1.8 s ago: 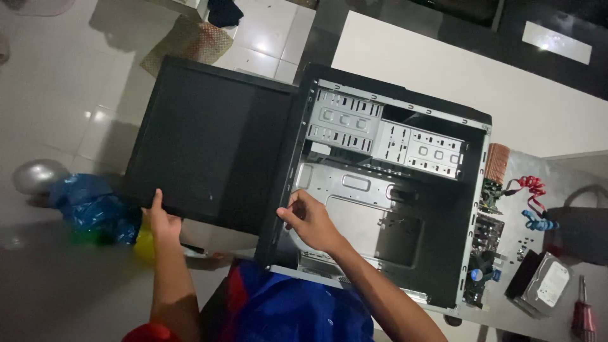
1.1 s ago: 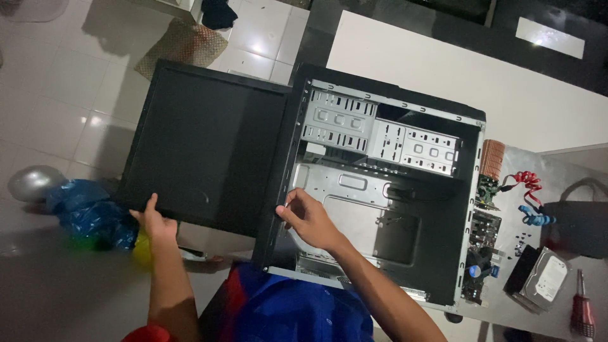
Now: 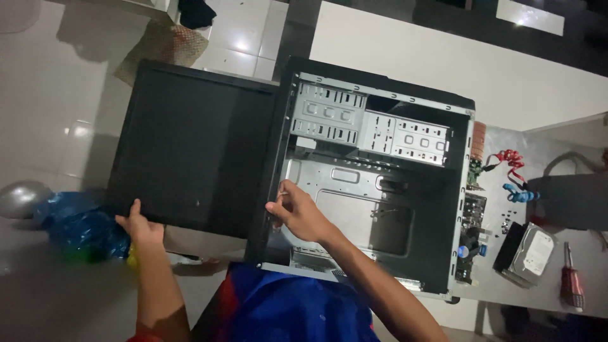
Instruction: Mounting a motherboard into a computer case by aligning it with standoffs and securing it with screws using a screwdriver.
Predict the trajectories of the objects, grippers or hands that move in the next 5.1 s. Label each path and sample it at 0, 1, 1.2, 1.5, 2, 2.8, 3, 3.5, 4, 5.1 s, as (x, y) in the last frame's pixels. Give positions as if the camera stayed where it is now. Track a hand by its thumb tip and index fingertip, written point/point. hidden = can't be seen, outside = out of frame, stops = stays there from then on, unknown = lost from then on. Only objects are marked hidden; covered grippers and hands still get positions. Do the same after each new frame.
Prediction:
left hand: (139, 202)/(114, 214) (121, 186)/(94, 186) (224, 133)/(217, 121) (376, 164)/(376, 159) (355, 152)/(359, 154) (351, 151)/(355, 153) (350, 152)/(355, 152) (350, 152)/(354, 152) (350, 152)/(355, 152) (358, 147)/(362, 146)
right hand: (267, 205)/(275, 200) (462, 196)/(463, 194) (434, 203)/(438, 194) (395, 209)/(398, 200) (465, 199)/(462, 203) (471, 242)/(487, 251) (469, 245)/(486, 252) (466, 248)/(472, 246) (468, 254)/(468, 256) unknown

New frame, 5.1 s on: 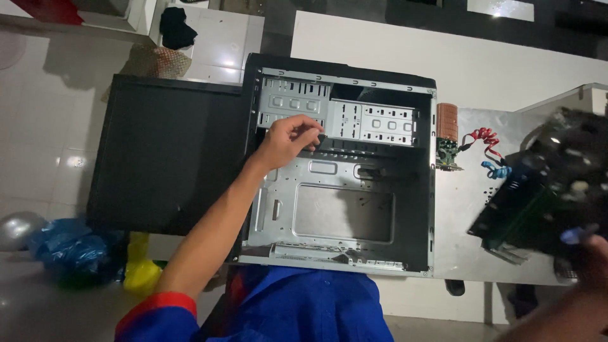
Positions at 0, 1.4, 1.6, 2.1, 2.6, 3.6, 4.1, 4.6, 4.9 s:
motherboard with CPU fan: hidden (346, 120) (346, 120) (344, 120) (371, 109) (346, 116) (345, 129) (348, 141) (349, 140)
left hand: (318, 130)/(323, 130) (326, 166)/(297, 108) (331, 163)/(293, 105) (326, 163)/(289, 105) (303, 144)/(309, 114) (288, 139)/(287, 128) (283, 138)/(283, 128) (308, 140)/(303, 116) (307, 136)/(304, 118)

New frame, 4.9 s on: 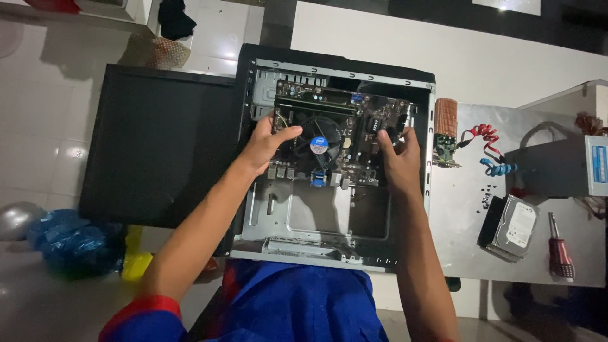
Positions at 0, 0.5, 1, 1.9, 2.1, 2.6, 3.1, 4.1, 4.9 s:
motherboard with CPU fan: (342, 136) (340, 136) (339, 142) (334, 162) (332, 166) (321, 185) (335, 200) (324, 208) (320, 206)
left hand: (302, 131)/(299, 112) (298, 127)/(276, 117) (301, 130)/(285, 115) (311, 150)/(312, 140) (303, 159)/(300, 144) (303, 176)/(285, 148) (245, 278)/(250, 280) (279, 261)/(276, 223) (267, 263)/(277, 222)
right hand: (380, 132)/(388, 137) (381, 131)/(385, 139) (375, 129)/(380, 140) (329, 146)/(335, 107) (325, 152)/(329, 124) (318, 167)/(318, 154) (326, 184)/(327, 157) (315, 191)/(313, 177) (311, 192)/(307, 177)

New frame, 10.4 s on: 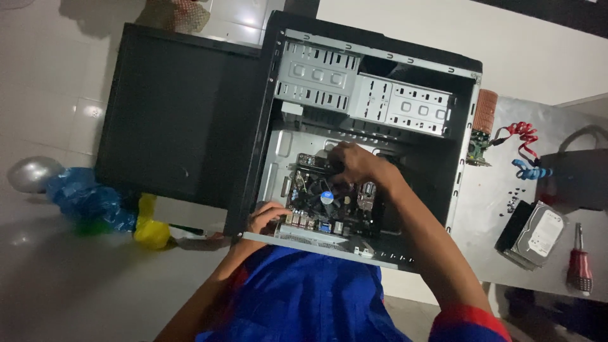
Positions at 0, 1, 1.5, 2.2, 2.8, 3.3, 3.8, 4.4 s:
left hand: (283, 244)/(291, 213) (284, 243)/(291, 214) (283, 244)/(290, 214) (295, 235)/(293, 202) (293, 226)/(293, 213) (290, 223)/(293, 212) (289, 243)/(294, 215) (283, 251)/(290, 203)
right hand: (333, 185)/(333, 161) (325, 160)/(329, 159) (324, 158)/(328, 159) (325, 153)/(329, 158) stops

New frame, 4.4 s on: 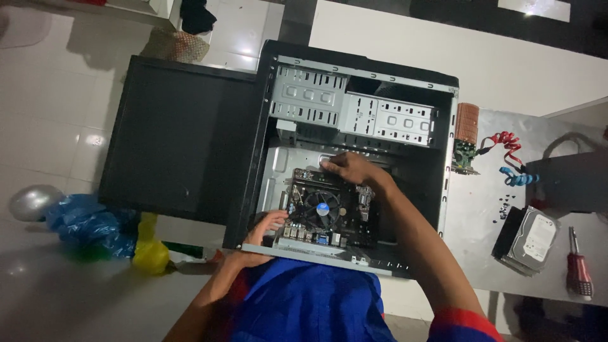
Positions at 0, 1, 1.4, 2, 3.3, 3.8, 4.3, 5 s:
bunch of small black screws: (505, 206) (505, 206) (505, 206) (505, 206) (505, 206) (505, 206) (497, 199) (479, 200)
left hand: (281, 261)/(288, 214) (301, 175)/(301, 160) (303, 175)/(300, 162) (307, 176)/(308, 170) stops
right hand: (321, 163)/(329, 174) (321, 162)/(327, 173) (320, 168)/(326, 170) (322, 170)/(329, 172) (432, 210)/(451, 199) (483, 192)/(518, 192) (494, 193)/(500, 189) (472, 197)/(480, 187)

